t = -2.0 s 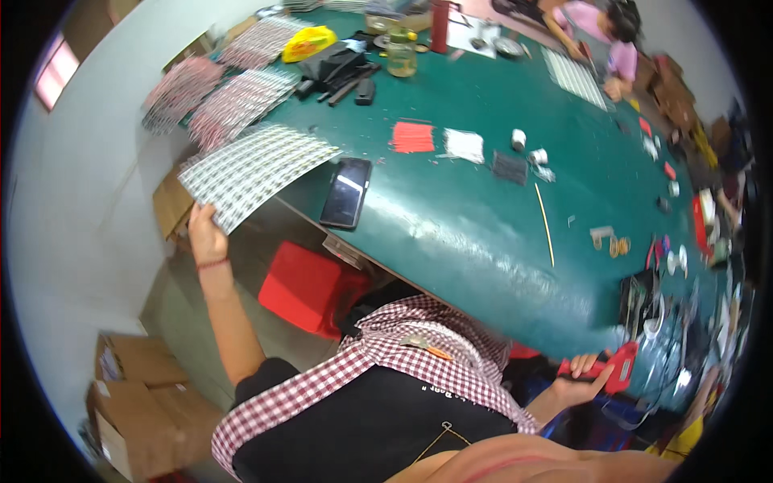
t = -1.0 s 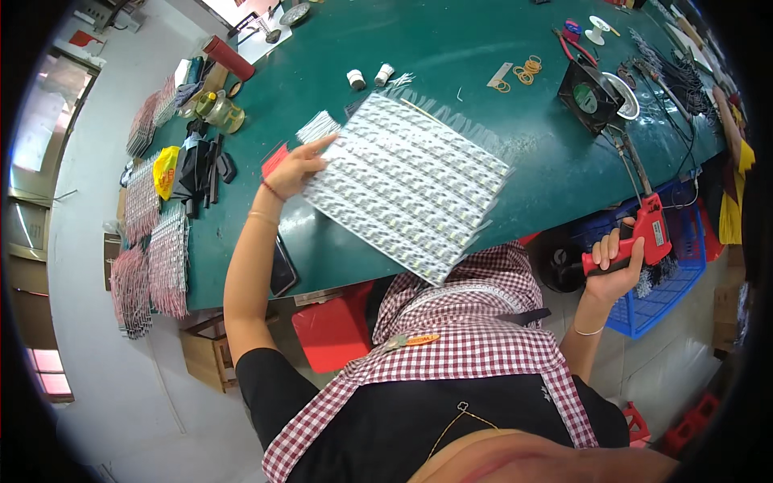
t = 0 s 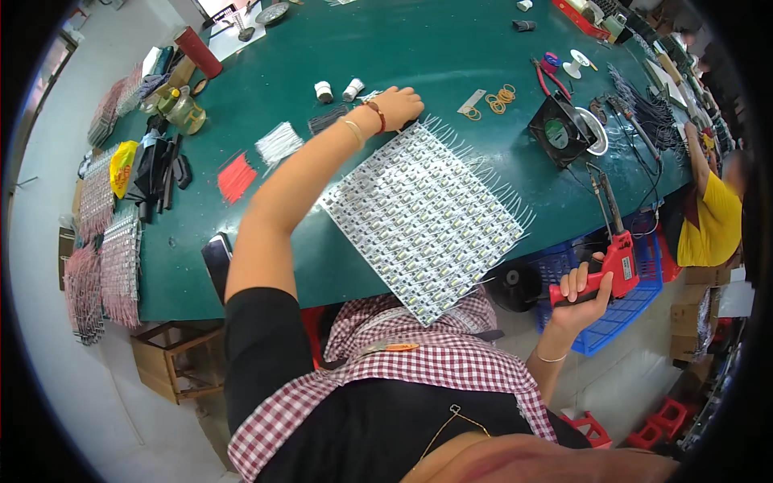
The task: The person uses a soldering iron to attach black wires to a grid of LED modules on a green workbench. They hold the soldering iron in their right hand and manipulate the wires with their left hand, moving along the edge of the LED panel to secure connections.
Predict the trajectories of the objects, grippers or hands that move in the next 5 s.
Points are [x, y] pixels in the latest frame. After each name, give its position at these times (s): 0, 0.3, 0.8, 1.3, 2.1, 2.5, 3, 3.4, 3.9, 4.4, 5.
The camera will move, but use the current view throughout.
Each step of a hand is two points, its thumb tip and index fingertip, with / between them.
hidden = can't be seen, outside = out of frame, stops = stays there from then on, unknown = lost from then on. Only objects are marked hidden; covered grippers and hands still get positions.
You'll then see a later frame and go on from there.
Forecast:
red soldering gun: [620, 264] [616, 265] [607, 251] [606, 250] [600, 246] [595, 244] [593, 241] [577, 221] [550, 225] stops
thin wooden stick: [401, 136] [400, 132] [429, 97] [459, 98] stops
left hand: [400, 121]/[409, 118] [390, 125]/[393, 124] [399, 74]/[405, 74] [438, 108]/[427, 99] [429, 98]/[427, 96] [431, 116]/[422, 111] [432, 95]/[431, 92] [506, 224]/[504, 220] [497, 252]/[491, 248] [491, 253]/[487, 248] [487, 253]/[480, 253]
right hand: [614, 274]/[600, 255] [611, 275]/[597, 255] [603, 262]/[585, 244] [601, 261]/[585, 243] [595, 257]/[580, 241] [592, 254]/[573, 240] [590, 251]/[573, 236] [545, 237]/[552, 217] [509, 247]/[530, 223] [501, 250]/[521, 224] [500, 251]/[520, 226]

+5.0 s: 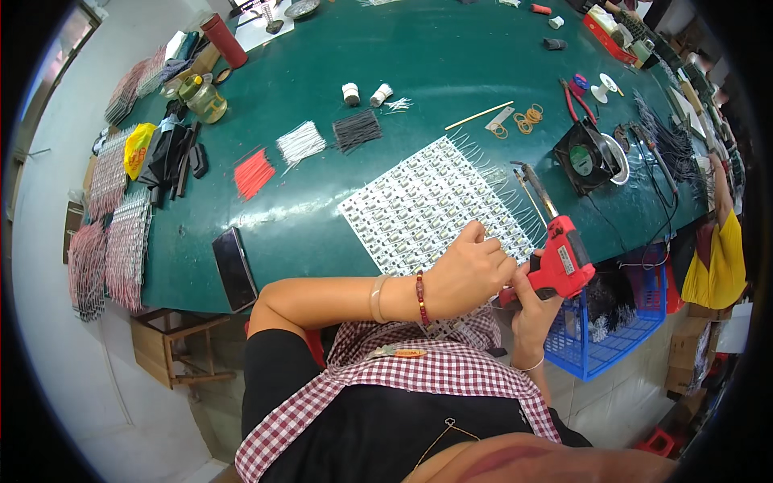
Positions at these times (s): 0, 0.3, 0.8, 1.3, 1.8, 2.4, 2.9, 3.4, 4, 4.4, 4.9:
red soldering gun: [564, 256] [556, 254] [580, 263] [584, 248] [559, 228] [553, 221] [550, 223] [552, 223] [553, 220] [567, 216] [556, 208]
small bunch of black wires: hidden hidden hidden hidden hidden hidden hidden [355, 131] [327, 170] [364, 183] [345, 188]
left hand: [502, 276]/[495, 275] [490, 268]/[487, 267] [396, 105]/[395, 105] [444, 337]/[474, 294] [445, 341]/[473, 331] [415, 268]/[422, 257] [368, 138]/[363, 135] [363, 145]/[367, 136] [329, 170]/[338, 169] [362, 179]/[363, 173] [339, 190]/[346, 181]
right hand: [514, 274]/[536, 251] [511, 274]/[532, 251] [537, 276]/[557, 255] [547, 263]/[559, 242] [532, 251]/[535, 230] [532, 243]/[531, 223] [531, 245]/[528, 226] [529, 244]/[529, 225] [533, 242]/[531, 224] [544, 243]/[543, 217] [534, 236]/[526, 214]

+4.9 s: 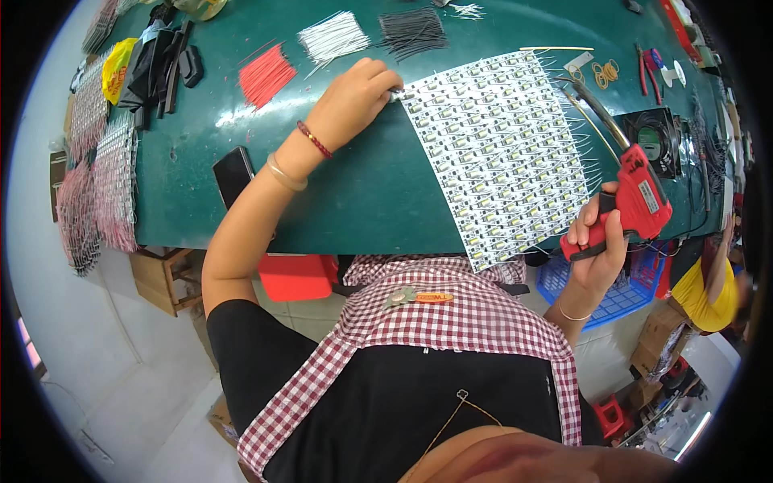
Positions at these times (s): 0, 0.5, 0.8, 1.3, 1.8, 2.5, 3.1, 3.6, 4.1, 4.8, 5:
red soldering gun: [639, 193] [516, 127] [504, 129] [501, 133] [508, 130] [544, 138] [522, 146] [525, 148] [522, 151] [514, 155] [539, 147]
small bunch of black wires: [394, 93] [388, 115] [391, 116] [392, 115] [393, 118] [399, 107] [401, 119] stops
left hand: [385, 94]/[397, 84] [373, 113]/[396, 95] [377, 114]/[399, 97] [378, 113]/[399, 97] [380, 111]/[398, 97] [387, 109]/[398, 102] [395, 118]/[406, 109] stops
right hand: [614, 213]/[607, 182] [491, 162]/[493, 164] [480, 160]/[484, 165] [477, 167]/[483, 173] [484, 164]/[489, 166] [519, 176]/[515, 160] [498, 181]/[501, 183] [497, 184]/[503, 183] [498, 185]/[504, 190] [491, 189]/[497, 191] [511, 182]/[511, 188]

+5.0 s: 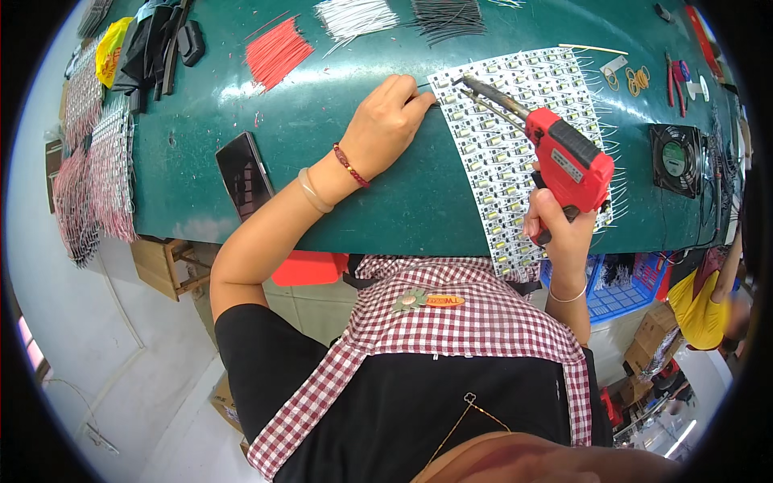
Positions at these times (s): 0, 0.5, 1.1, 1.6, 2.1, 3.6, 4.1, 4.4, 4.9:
red soldering gun: [568, 155] [583, 164] [557, 176] [554, 183] [546, 182] [553, 181] [563, 181] [555, 180] [574, 180]
small bunch of black wires: [425, 110] [405, 105] hidden hidden hidden hidden hidden hidden hidden
left hand: [420, 106]/[430, 98] [385, 111]/[398, 102] [420, 125]/[434, 115] [423, 125]/[433, 116] unknown
right hand: [536, 189]/[534, 193] [558, 196]/[551, 173] [530, 207]/[531, 209] [523, 214]/[528, 209] [523, 213]/[527, 209] [524, 210]/[525, 213] [530, 214]/[535, 203] [527, 212]/[529, 197] [544, 211]/[543, 193]

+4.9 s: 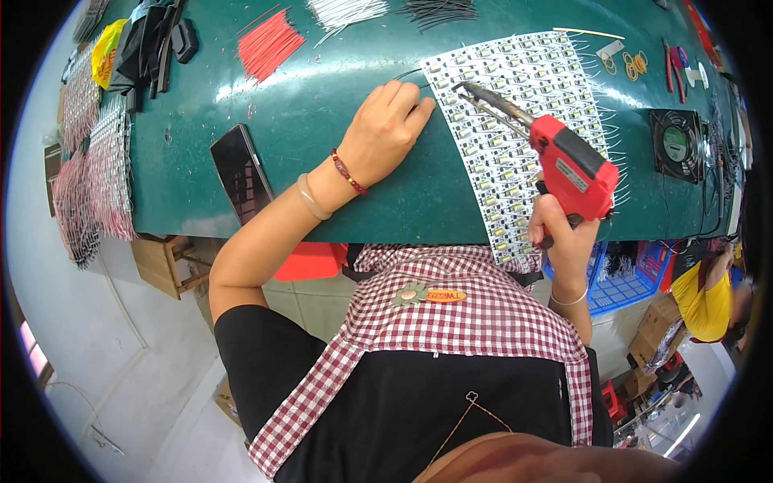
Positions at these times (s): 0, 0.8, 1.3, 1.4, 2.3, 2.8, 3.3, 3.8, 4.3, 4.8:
red soldering gun: [572, 164] [712, 255] [708, 255] [681, 226] [545, 200] [553, 200] [549, 196] [556, 199] [561, 213] [550, 221]
small bunch of black wires: hidden [385, 100] [430, 110] [429, 109] hidden hidden hidden hidden hidden hidden
left hand: [419, 114]/[429, 103] [373, 105]/[383, 95] [419, 112]/[423, 107] [417, 111]/[422, 106] [420, 128]/[437, 118] [420, 127]/[434, 118] [421, 127]/[435, 118] [421, 127]/[435, 118] [427, 143]/[443, 133] [428, 143]/[443, 135]
right hand: [542, 197]/[542, 178] [703, 231]/[702, 225] [688, 248]/[689, 220] [656, 236]/[653, 203] [513, 232]/[520, 222] [516, 232]/[522, 225] [514, 228]/[523, 216] [518, 230]/[527, 215] [525, 240]/[528, 232] [515, 250]/[520, 240]

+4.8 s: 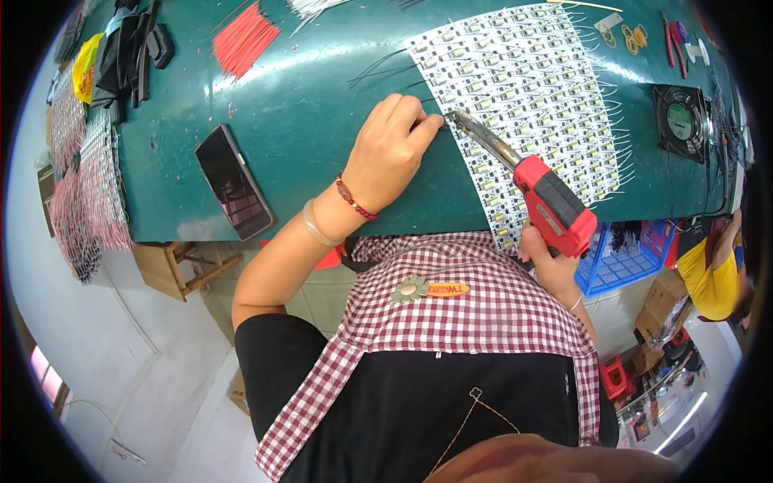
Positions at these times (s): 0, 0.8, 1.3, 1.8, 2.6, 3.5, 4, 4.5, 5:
red soldering gun: [553, 203] [562, 211] [577, 218] [562, 225] [551, 232] [564, 239] [557, 245] [562, 245] [570, 244]
small bunch of black wires: hidden hidden hidden [428, 139] [427, 139] [430, 158] [430, 161] [430, 160] [448, 160]
left hand: [421, 129]/[436, 119] [421, 128]/[436, 118] [424, 139]/[439, 129] [427, 147]/[445, 136] [426, 146]/[443, 136] [435, 161]/[452, 152] stops
right hand: [518, 234]/[523, 223] [525, 237]/[526, 219] [546, 241]/[544, 208] [527, 248]/[528, 237] [519, 249]/[520, 240] [530, 262]/[526, 253] [520, 264]/[521, 250] [522, 264]/[522, 251] [533, 265]/[529, 259]

